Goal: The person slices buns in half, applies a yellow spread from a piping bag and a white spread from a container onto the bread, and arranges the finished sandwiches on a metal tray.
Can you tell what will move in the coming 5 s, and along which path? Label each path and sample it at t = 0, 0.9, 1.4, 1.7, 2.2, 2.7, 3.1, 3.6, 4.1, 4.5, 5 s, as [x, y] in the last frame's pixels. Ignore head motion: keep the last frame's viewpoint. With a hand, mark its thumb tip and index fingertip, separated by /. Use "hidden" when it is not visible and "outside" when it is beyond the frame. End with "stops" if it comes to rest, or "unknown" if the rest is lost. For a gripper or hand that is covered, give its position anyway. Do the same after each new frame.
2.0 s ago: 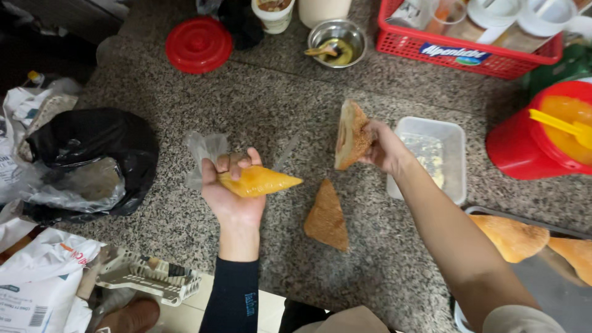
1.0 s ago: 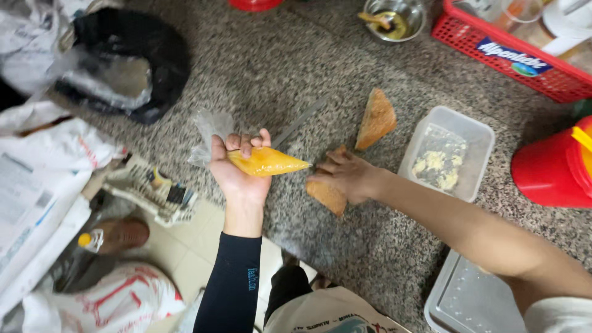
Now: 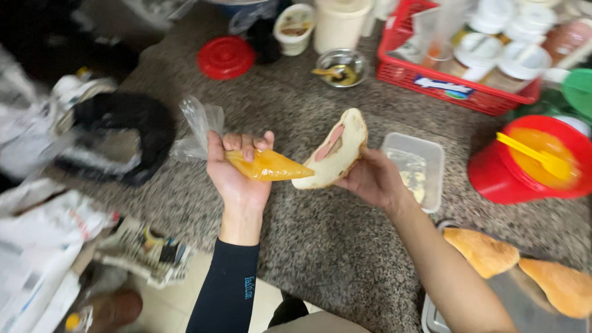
piping bag of yellow spread: [261, 165] [328, 119] [338, 137] [325, 142] [296, 121] [298, 143] [277, 132] [254, 130] [242, 167] [243, 170] [269, 143]
triangular sesame bun half with ham: [333, 153] [402, 164] [418, 159] [416, 161] [408, 164] [411, 162] [414, 163] [407, 164] [314, 191] [298, 197] [298, 197]
left hand: [209, 133]/[232, 152] [354, 98]/[379, 136] [380, 132]/[394, 144] [345, 105]/[368, 138] [325, 105]/[349, 146] [335, 137]/[350, 172] [305, 118]/[333, 156] [269, 108]/[300, 144] [195, 139]/[212, 149] [194, 142]/[208, 152] [222, 105]/[237, 122]
right hand: [363, 148]/[335, 140] [407, 186]/[388, 150] [415, 183]/[395, 150] [422, 184]/[400, 150] [428, 184]/[408, 150] [433, 182]/[406, 149] [440, 183]/[411, 151] [433, 182]/[409, 151] [332, 186]/[321, 185] [309, 194]/[323, 184] [308, 151]/[308, 143]

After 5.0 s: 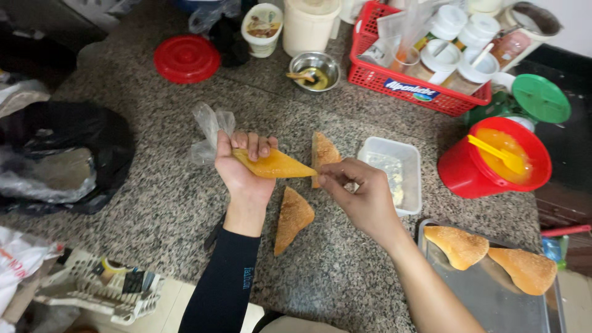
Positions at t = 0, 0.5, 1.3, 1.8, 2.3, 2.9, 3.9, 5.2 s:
piping bag of yellow spread: [264, 163] [266, 121] [368, 92] [367, 87] stops
triangular sesame bun half with ham: [292, 218] [292, 218] [292, 218] [292, 218] [297, 218] [353, 202] [379, 171] [432, 157]
clear plastic container of white spread: [392, 172] [392, 172] [392, 172] [392, 172] [392, 172] [392, 172] [386, 167] [395, 185]
left hand: [219, 131]/[240, 149] [284, 101]/[303, 135] [384, 91]/[358, 66] [271, 146]/[269, 142] [228, 233]/[235, 229] [337, 232]/[327, 210] [345, 170]/[344, 153] [414, 171]/[402, 134]
right hand: [322, 178]/[320, 169] [338, 162]/[334, 165] [416, 151]/[397, 147] [313, 188]/[315, 184] [293, 211]/[302, 191] [358, 201]/[365, 179] [409, 178]/[408, 177] [397, 201]/[395, 204]

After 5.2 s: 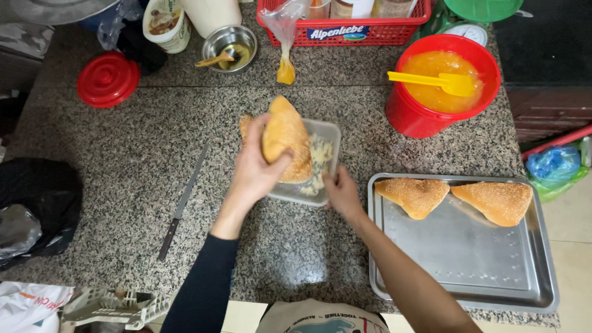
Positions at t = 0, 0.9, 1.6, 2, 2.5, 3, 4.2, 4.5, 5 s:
triangular sesame bun half with ham: [287, 141] [320, 162] [302, 158] [266, 158] [271, 168] [275, 173] [259, 167] [259, 168] [247, 160]
left hand: [290, 154]/[271, 114] [324, 167]/[315, 143] [301, 168]/[288, 130] [246, 170]/[247, 124] [246, 175]/[259, 137] [255, 179]/[265, 138] [239, 174]/[254, 135] [237, 174]/[253, 138] [224, 164]/[243, 135]
right hand: [325, 175]/[325, 178] [360, 166]/[349, 177] [364, 155]/[356, 164] [303, 152]/[300, 137] [299, 145]/[298, 137] [278, 160]/[282, 152] [280, 185]/[280, 170] [281, 171]/[286, 162] [289, 181]/[281, 169]

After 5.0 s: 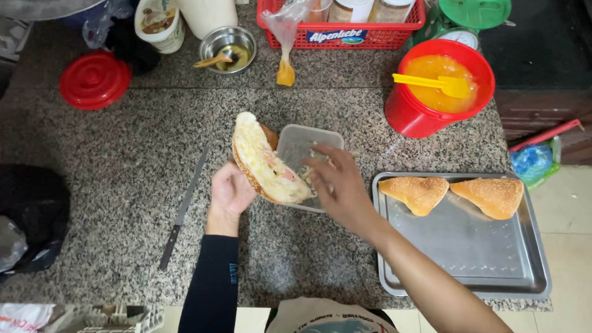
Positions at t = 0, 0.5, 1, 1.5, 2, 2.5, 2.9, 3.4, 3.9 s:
triangular sesame bun half with ham: [265, 162] [280, 158] [355, 159] [436, 234] [430, 239] [426, 234] stops
clear plastic container of white spread: [306, 165] [306, 165] [306, 165] [306, 165] [306, 165] [306, 165] [306, 165] [301, 166] [292, 173]
left hand: [243, 166]/[259, 137] [258, 160]/[276, 139] [335, 173]/[340, 135] [431, 257]/[419, 232] [423, 248]/[422, 250] [408, 244]/[407, 246] [315, 235]/[321, 231] [197, 206]/[208, 199] [183, 191]/[195, 187]
right hand: [313, 181]/[305, 169] [318, 196]/[305, 178] [400, 213]/[408, 186] [467, 250]/[458, 235] [450, 240]/[445, 240] [457, 231]/[455, 240] [403, 193]/[398, 197] [318, 158]/[341, 147] [260, 128]/[272, 111]

